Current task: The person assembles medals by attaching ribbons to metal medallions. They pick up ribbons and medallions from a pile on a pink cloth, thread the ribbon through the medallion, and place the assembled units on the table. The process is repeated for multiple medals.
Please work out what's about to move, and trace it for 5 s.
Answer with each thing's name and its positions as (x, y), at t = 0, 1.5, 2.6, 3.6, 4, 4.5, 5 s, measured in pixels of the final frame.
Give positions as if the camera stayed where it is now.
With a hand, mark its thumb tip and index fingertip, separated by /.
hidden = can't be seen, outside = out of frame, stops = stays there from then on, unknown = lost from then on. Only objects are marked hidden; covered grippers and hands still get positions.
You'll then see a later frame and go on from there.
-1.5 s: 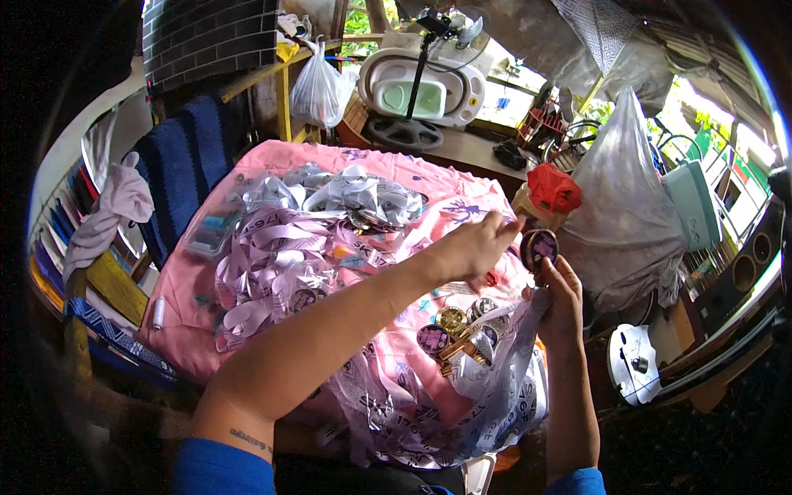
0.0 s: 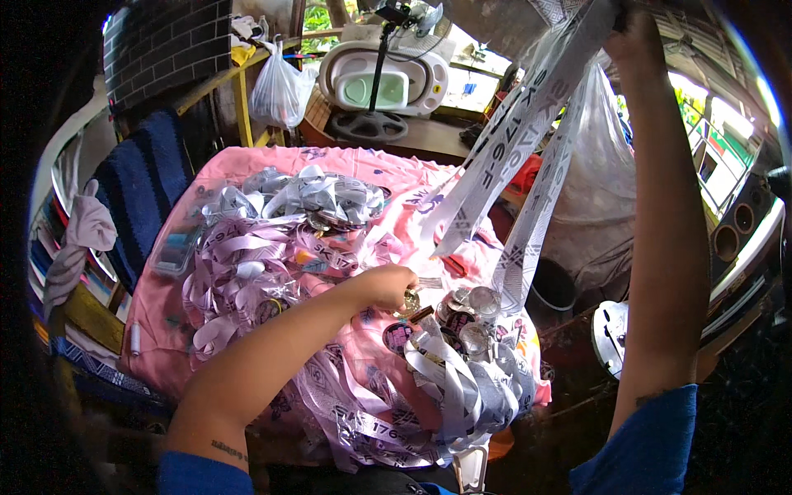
bunch of medals with grey ribbons: (557, 105) (504, 111) (549, 115) (597, 105) (596, 152) (460, 265) (441, 241)
single medal with grey ribbon: hidden hidden (452, 279) (452, 228) (402, 203) (456, 138) (489, 166)
left hand: (400, 312)/(406, 293) (463, 227)/(479, 234) (413, 297)/(406, 281) (474, 191)/(461, 185) (416, 150)/(419, 130) (463, 86)/(458, 81) (496, 142)/(483, 139)
right hand: outside outside outside (655, 20)/(648, 24) (630, 93)/(621, 86) (493, 239)/(468, 233) (474, 244)/(450, 215)

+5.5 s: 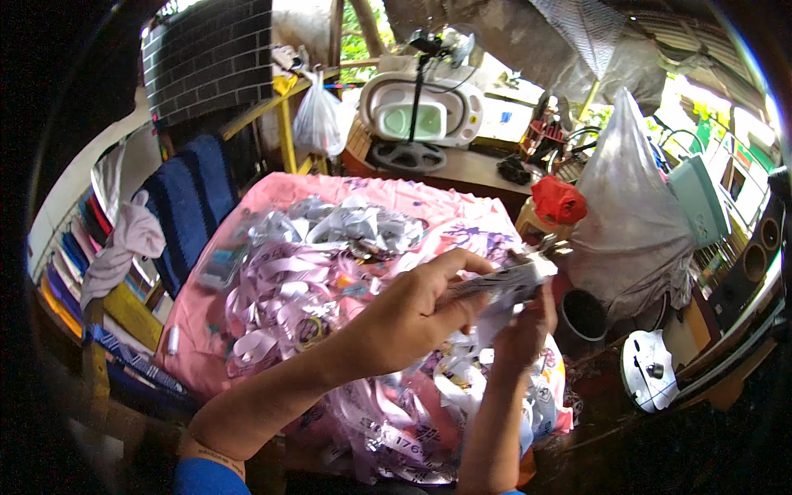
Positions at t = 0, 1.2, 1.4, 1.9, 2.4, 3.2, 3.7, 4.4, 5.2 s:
clear plastic bag: (353, 402) (313, 349) (313, 349) (313, 349) (314, 350) (332, 372) stops
bunch of medals with grey ribbons: (517, 282) (361, 375) (332, 353) (316, 344) (309, 339) (320, 366) stops
bunch of medals with grey ribbons: hidden (514, 390) (514, 390) (514, 390) (514, 390) (542, 372) (538, 372) (530, 367) (520, 358)
left hand: (482, 306)/(487, 278) (351, 413)/(361, 376) (351, 412)/(358, 371) (337, 414)/(344, 380) (319, 411)/(338, 387) (510, 379)/(506, 364) (501, 375)/(503, 358) (488, 369)/(493, 352) (494, 360)/(505, 343)
right hand: (550, 278)/(523, 254) (361, 376)/(357, 361) (329, 362)/(328, 325) (320, 368)/(330, 317) (311, 368)/(308, 325) (552, 359)/(563, 344) (550, 361)/(546, 355) (522, 362)/(549, 346) (513, 355)/(535, 332)

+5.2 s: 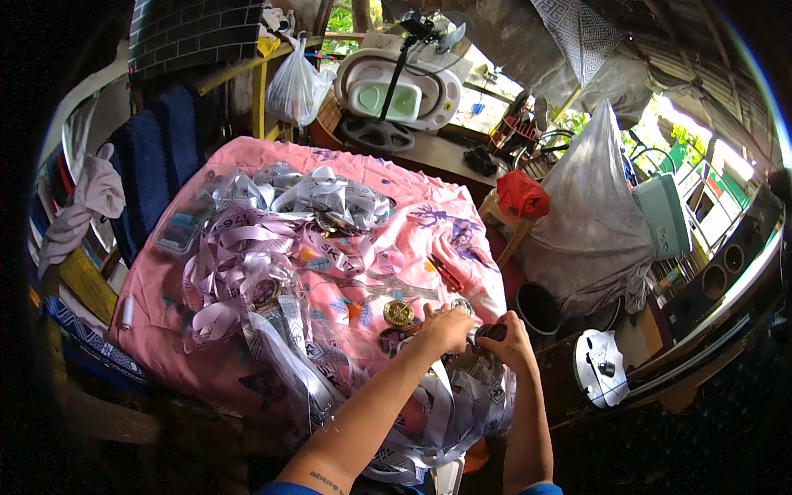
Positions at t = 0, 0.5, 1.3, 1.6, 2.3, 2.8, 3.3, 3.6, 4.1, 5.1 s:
clear plastic bag: (297, 346) (297, 346) (297, 346) (297, 346) (290, 318) (275, 313) (298, 332) stops
bunch of medals with grey ribbons: (483, 344) (514, 324) (573, 314) (518, 424) (283, 292) (271, 288) (290, 322) stops
bunch of medals with grey ribbons: hidden hidden hidden (459, 345) (459, 345) (459, 345) (459, 345) (459, 345) (456, 340) (511, 285)
left hand: (457, 344)/(467, 328) (522, 306)/(520, 280) (552, 320)/(520, 228) (350, 462)/(271, 378) (319, 364)/(308, 335) (292, 376)/(293, 349) (439, 349)/(448, 334) (378, 343)/(398, 302) (386, 348)/(402, 310) (402, 334)/(430, 302)
right hand: (475, 340)/(498, 320) (525, 280)/(524, 266) (594, 256)/(558, 242) (517, 410)/(489, 388) (298, 252)/(274, 273) (274, 314)/(277, 270) (482, 315)/(485, 313) (446, 316)/(463, 296) (451, 339)/(458, 314) (500, 270)/(509, 256)

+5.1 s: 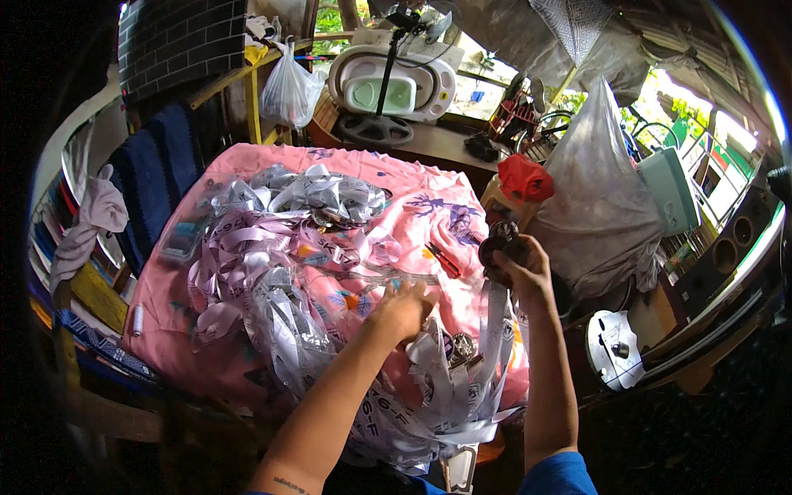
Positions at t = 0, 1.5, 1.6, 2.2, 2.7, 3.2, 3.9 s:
clear plastic bag: (295, 328) (291, 325) (290, 315) (287, 306) (297, 314) (289, 313) (281, 312)
bunch of medals with grey ribbons: (500, 266) (369, 386) (351, 364) (277, 280) (298, 306) (280, 291) (280, 297)
left hand: (404, 324)/(431, 291) (316, 373)/(312, 346) (323, 358)/(316, 334) (332, 336)/(322, 312) (334, 363)/(322, 335) (330, 364)/(317, 336) (281, 382)/(280, 357)
right hand: (496, 254)/(505, 239) (387, 392)/(378, 375) (365, 360)/(357, 351) (293, 273)/(296, 252) (318, 306)/(317, 288) (286, 290)/(295, 261) (275, 346)/(255, 299)

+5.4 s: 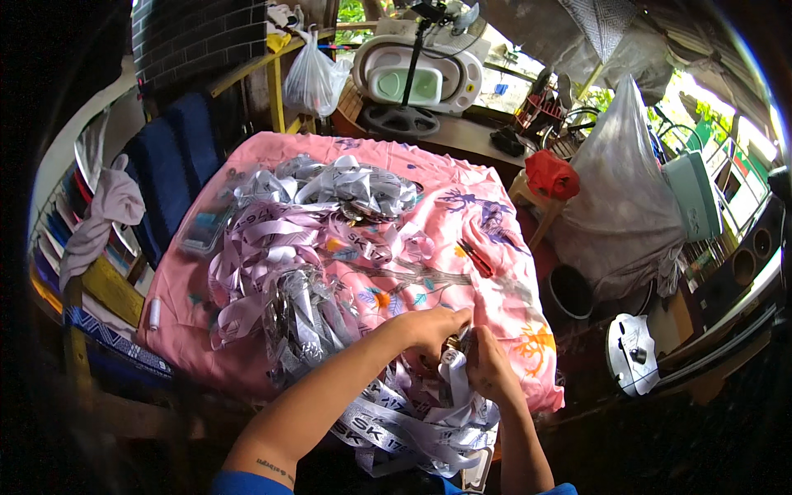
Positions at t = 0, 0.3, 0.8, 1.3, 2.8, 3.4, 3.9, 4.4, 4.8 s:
bunch of gold medals with grey ribbons: (455, 359) (457, 345) (462, 344) (453, 347) (442, 342) (442, 342) (461, 357) (453, 342) (460, 351)
left hand: (435, 354)/(461, 323) (438, 347)/(473, 304) (437, 348)/(473, 312) (429, 350)/(463, 302) (433, 303)/(454, 285) (667, 435)/(687, 407) (478, 320)/(469, 288) (411, 313)/(432, 312) (434, 330)/(450, 323)
right hand: (470, 357)/(475, 336) (468, 346)/(479, 317) (480, 333)/(474, 319) (485, 315)/(489, 314) (565, 266)/(575, 259) (672, 382)/(674, 352) (469, 335)/(474, 327) (447, 345)/(473, 325) (454, 345)/(464, 326)

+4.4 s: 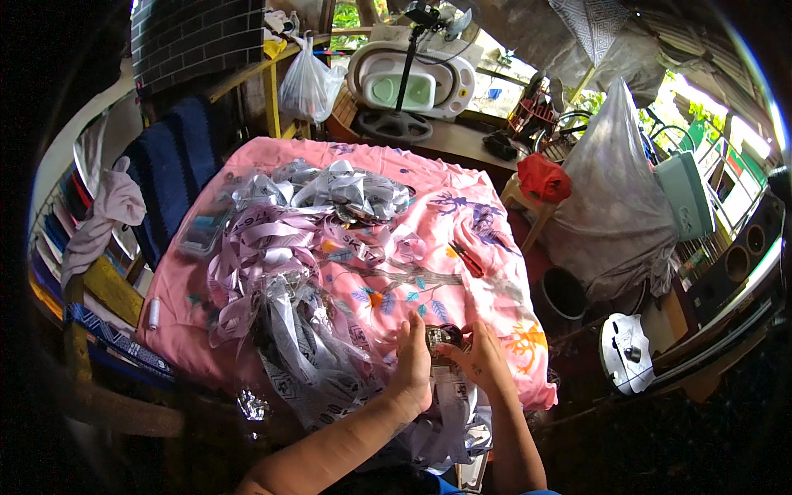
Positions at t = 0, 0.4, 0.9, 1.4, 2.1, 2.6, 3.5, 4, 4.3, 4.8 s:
clear plastic bag: (309, 337) (309, 337) (309, 337) (286, 347) (287, 346) (306, 331) (307, 311) (278, 287) (170, 265) (156, 280)
bunch of gold medals with grey ribbons: (445, 344) (452, 352) (459, 388) (281, 317) (283, 281) (283, 293) hidden hidden hidden hidden
left hand: (404, 315)/(425, 316) (426, 331)/(442, 325) (262, 390)/(253, 367) (259, 360)/(247, 315) (273, 352)/(259, 304) (282, 358)/(271, 315) (255, 252)/(274, 238) (220, 372)/(209, 339) (155, 346)/(162, 314) (188, 360)/(172, 342)
right hand: (440, 347)/(466, 328) (447, 346)/(456, 329) (471, 383)/(460, 355) (275, 324)/(283, 306) (275, 290)/(289, 275) (365, 335)/(371, 313) (335, 309)/(333, 296) (260, 223)/(266, 226) (180, 231)/(179, 229) (152, 308)/(160, 275)

